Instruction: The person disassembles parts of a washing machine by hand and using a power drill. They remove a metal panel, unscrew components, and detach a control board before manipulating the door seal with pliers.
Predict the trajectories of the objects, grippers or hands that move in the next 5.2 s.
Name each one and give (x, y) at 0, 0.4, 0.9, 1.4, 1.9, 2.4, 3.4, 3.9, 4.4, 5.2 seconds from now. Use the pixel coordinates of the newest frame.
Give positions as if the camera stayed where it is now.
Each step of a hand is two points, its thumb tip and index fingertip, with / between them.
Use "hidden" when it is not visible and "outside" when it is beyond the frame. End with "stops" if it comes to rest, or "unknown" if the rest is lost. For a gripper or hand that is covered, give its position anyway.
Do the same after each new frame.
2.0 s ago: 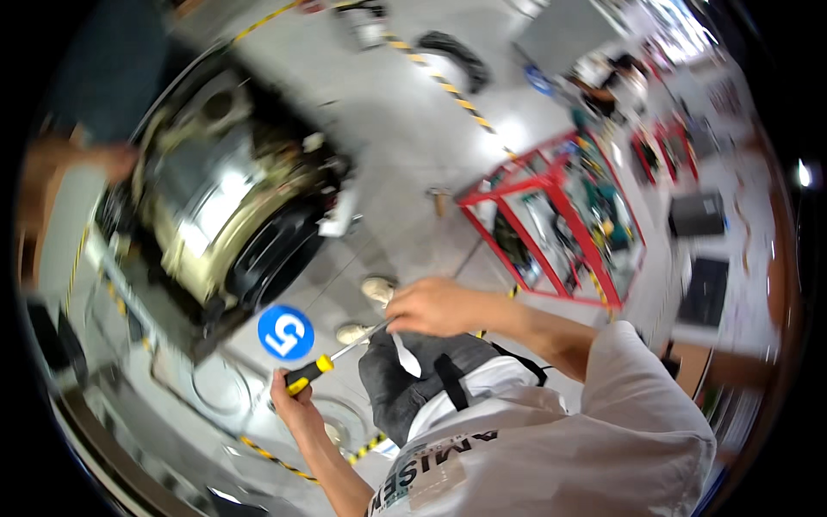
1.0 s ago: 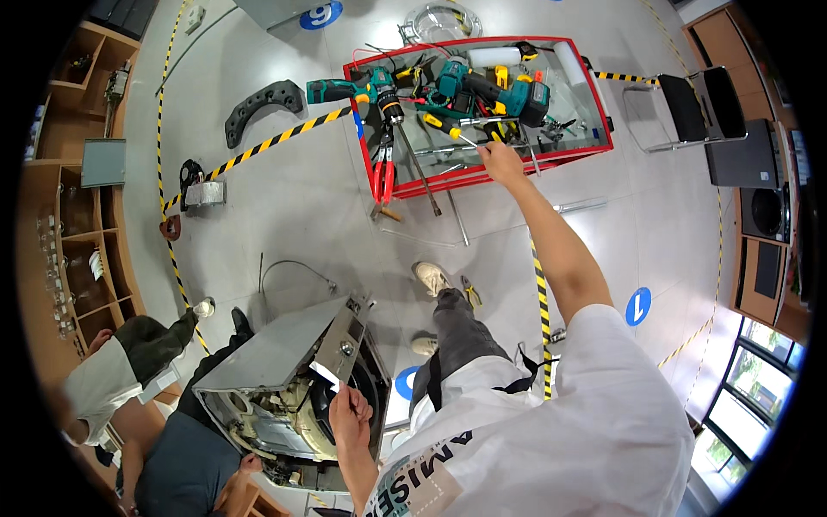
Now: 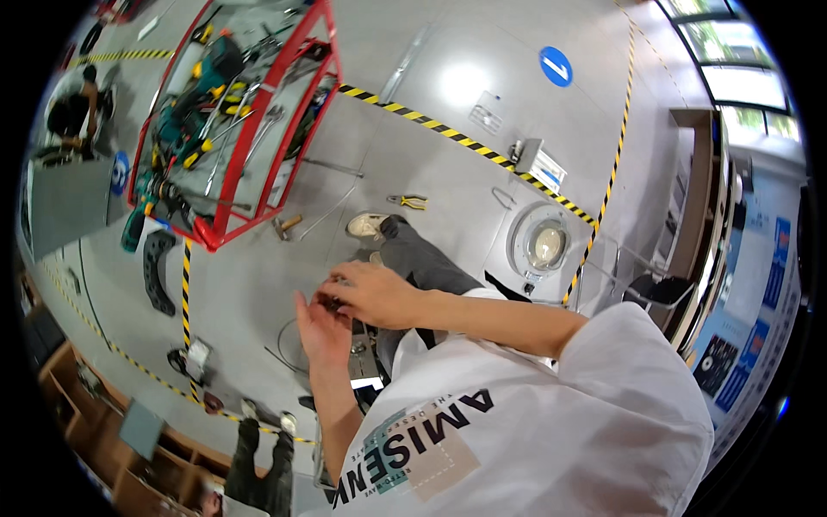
small bunch of metal bolts: hidden (481, 240) (599, 210) (516, 151) (472, 127) hidden hidden hidden hidden hidden
left hand: (293, 292)/(326, 280) (436, 203)/(494, 213) (595, 184)/(601, 207) (523, 150)/(523, 157) (478, 117)/(478, 127) (481, 117)/(478, 128) (483, 110)/(472, 123) (433, 135)/(425, 138) (416, 250)/(410, 254) (292, 229)/(295, 230)
right hand: (346, 312)/(328, 292) (513, 258)/(520, 242) (602, 221)/(605, 218) (561, 298)/(557, 303) (483, 300)/(478, 304) (487, 293)/(482, 294) (495, 289)/(489, 291) (533, 276)/(528, 279) (582, 198)/(580, 201) (348, 68)/(349, 65)

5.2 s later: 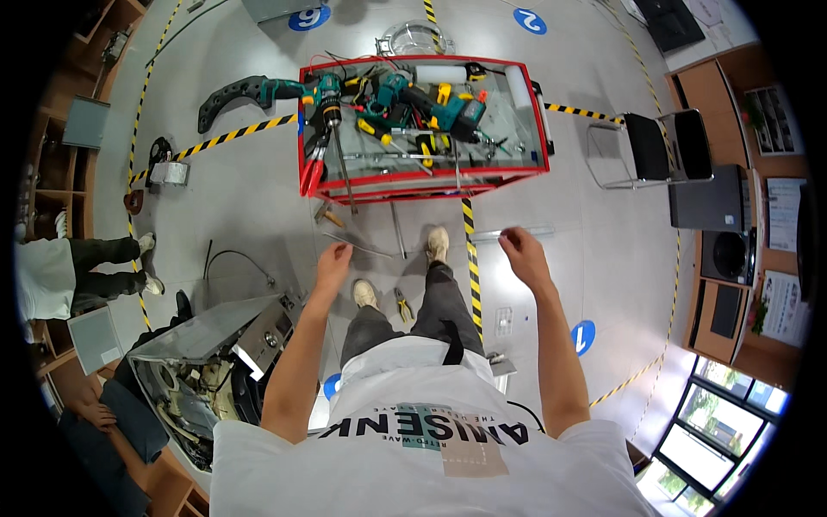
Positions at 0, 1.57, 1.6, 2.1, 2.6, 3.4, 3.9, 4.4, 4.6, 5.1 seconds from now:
teal cordless impact drill: (445, 112) (390, 339) (383, 352) (290, 464) (203, 406) (211, 408) (212, 417) (212, 418) (214, 415) (219, 410)
left hand: (349, 248)/(346, 248) (333, 389)/(299, 379) (330, 415)/(297, 410) (257, 509)/(250, 501) (198, 447)/(194, 437) (210, 436)/(211, 426) (206, 440)/(209, 431) (205, 435)/(217, 434) (201, 437)/(220, 435) (203, 425)/(225, 439)
right hand: (502, 240)/(505, 236) (405, 287)/(376, 337) (395, 307)/(369, 354) (288, 454)/(289, 461) (219, 410)/(218, 402) (227, 420)/(223, 405) (228, 430)/(220, 411) (229, 430)/(214, 410) (234, 426)/(220, 413) (240, 422)/(229, 414)

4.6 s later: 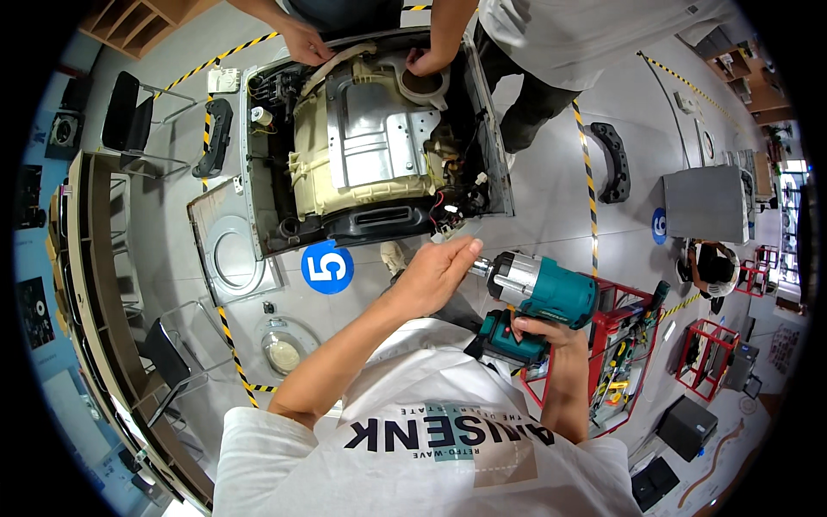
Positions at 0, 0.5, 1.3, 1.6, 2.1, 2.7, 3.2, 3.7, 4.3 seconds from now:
teal cordless impact drill: (534, 301) (539, 310) (561, 286) (564, 282) (486, 222) (465, 190) (458, 179) (461, 180) (449, 183)
left hand: (479, 244)/(466, 267) (491, 248)/(469, 282) (505, 250)/(502, 267) (510, 231)/(498, 265) (414, 230)/(402, 217) (419, 212)/(408, 172) (415, 212)/(409, 171) (409, 210)/(408, 173) (412, 217)/(405, 175)
right hand: (515, 325)/(519, 293) (518, 331)/(523, 313) (542, 314)/(544, 293) (543, 308)/(545, 291) (470, 229)/(467, 223) (449, 190)/(449, 194) (438, 185)/(448, 190) (451, 195)/(464, 193) (429, 192)/(444, 198)

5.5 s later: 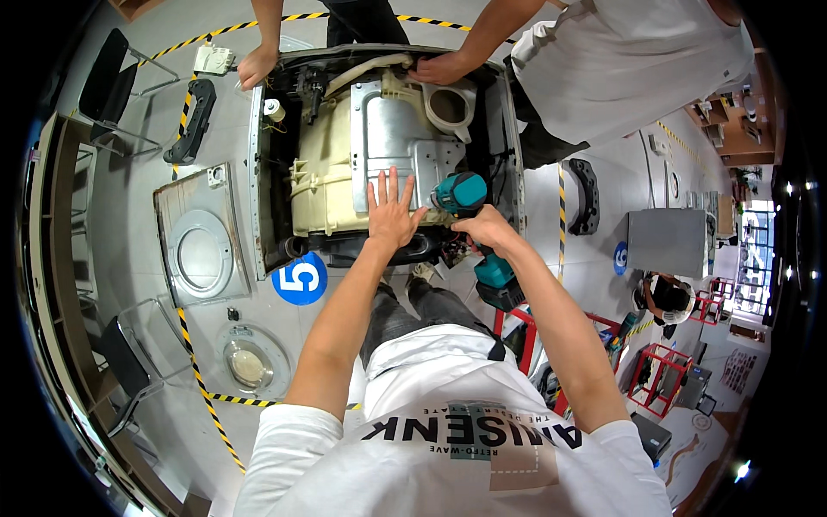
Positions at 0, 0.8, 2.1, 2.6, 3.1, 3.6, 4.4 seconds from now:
teal cordless impact drill: (473, 220) (471, 220) (478, 221) (481, 221) (483, 215) (487, 214) (490, 216)
right hand: (454, 227)/(466, 234) (455, 227)/(465, 236) (459, 222)/(467, 235) (461, 220)/(467, 230) (465, 217)/(471, 225) (473, 210)/(477, 217) (474, 212)/(478, 220)

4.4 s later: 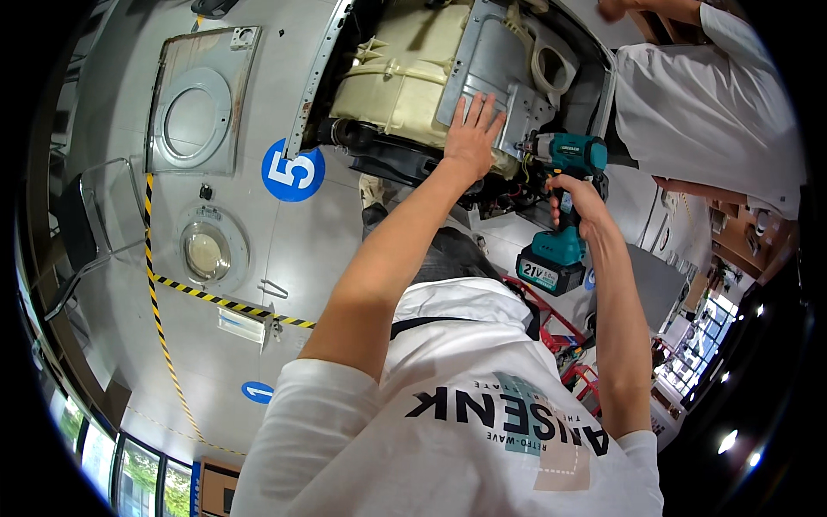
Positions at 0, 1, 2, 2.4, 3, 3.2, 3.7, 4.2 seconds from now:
teal cordless impact drill: (566, 191) (572, 195) (544, 232) (545, 232) (527, 247) (522, 247) (516, 263) (501, 274)
single metal bolt: hidden hidden hidden (503, 130) (416, 147) hidden hidden hidden
right hand: (553, 180)/(550, 189) (561, 185)/(550, 185) (532, 224)/(527, 224) (532, 228)/(528, 228) (514, 246)/(514, 244) (508, 248)/(513, 251) (502, 262)/(505, 267) (491, 271)/(491, 276)

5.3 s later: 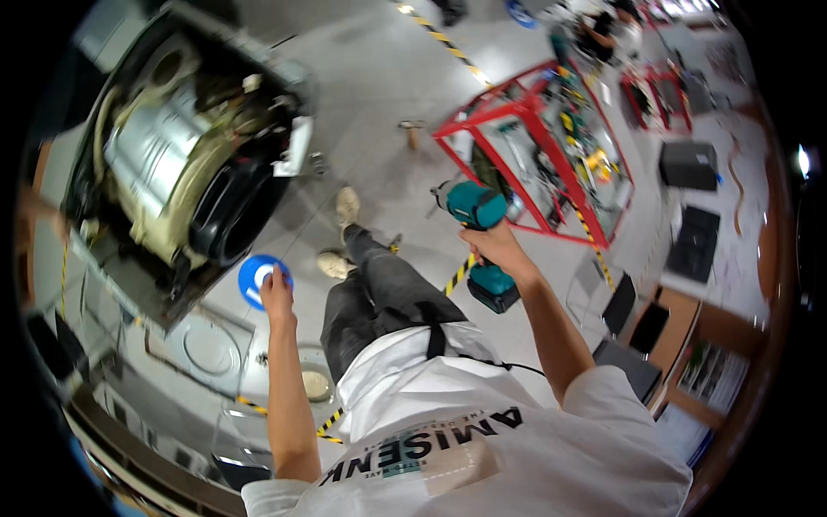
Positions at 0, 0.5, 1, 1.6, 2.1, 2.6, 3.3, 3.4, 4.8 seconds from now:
teal cordless impact drill: (479, 230) (528, 256) (502, 233) (478, 236) (428, 245) (376, 213) (350, 210) (347, 210) (464, 262)
single metal bolt: hidden hidden (344, 329) (366, 399) hidden hidden (372, 331) (372, 331) hidden
left hand: (275, 265)/(287, 275) (325, 309)/(328, 303) (338, 333)/(338, 327) (354, 400)/(353, 398) (368, 400)/(370, 399) (365, 370)/(366, 370) (372, 329)/(373, 331) (372, 329)/(373, 331) (309, 398)/(308, 399)
right hand: (463, 233)/(467, 234) (519, 249)/(520, 252) (493, 241)/(497, 240) (463, 244)/(467, 240) (428, 258)/(426, 251) (380, 223)/(379, 216) (368, 217)/(365, 210) (367, 217)/(364, 211) (458, 271)/(467, 265)

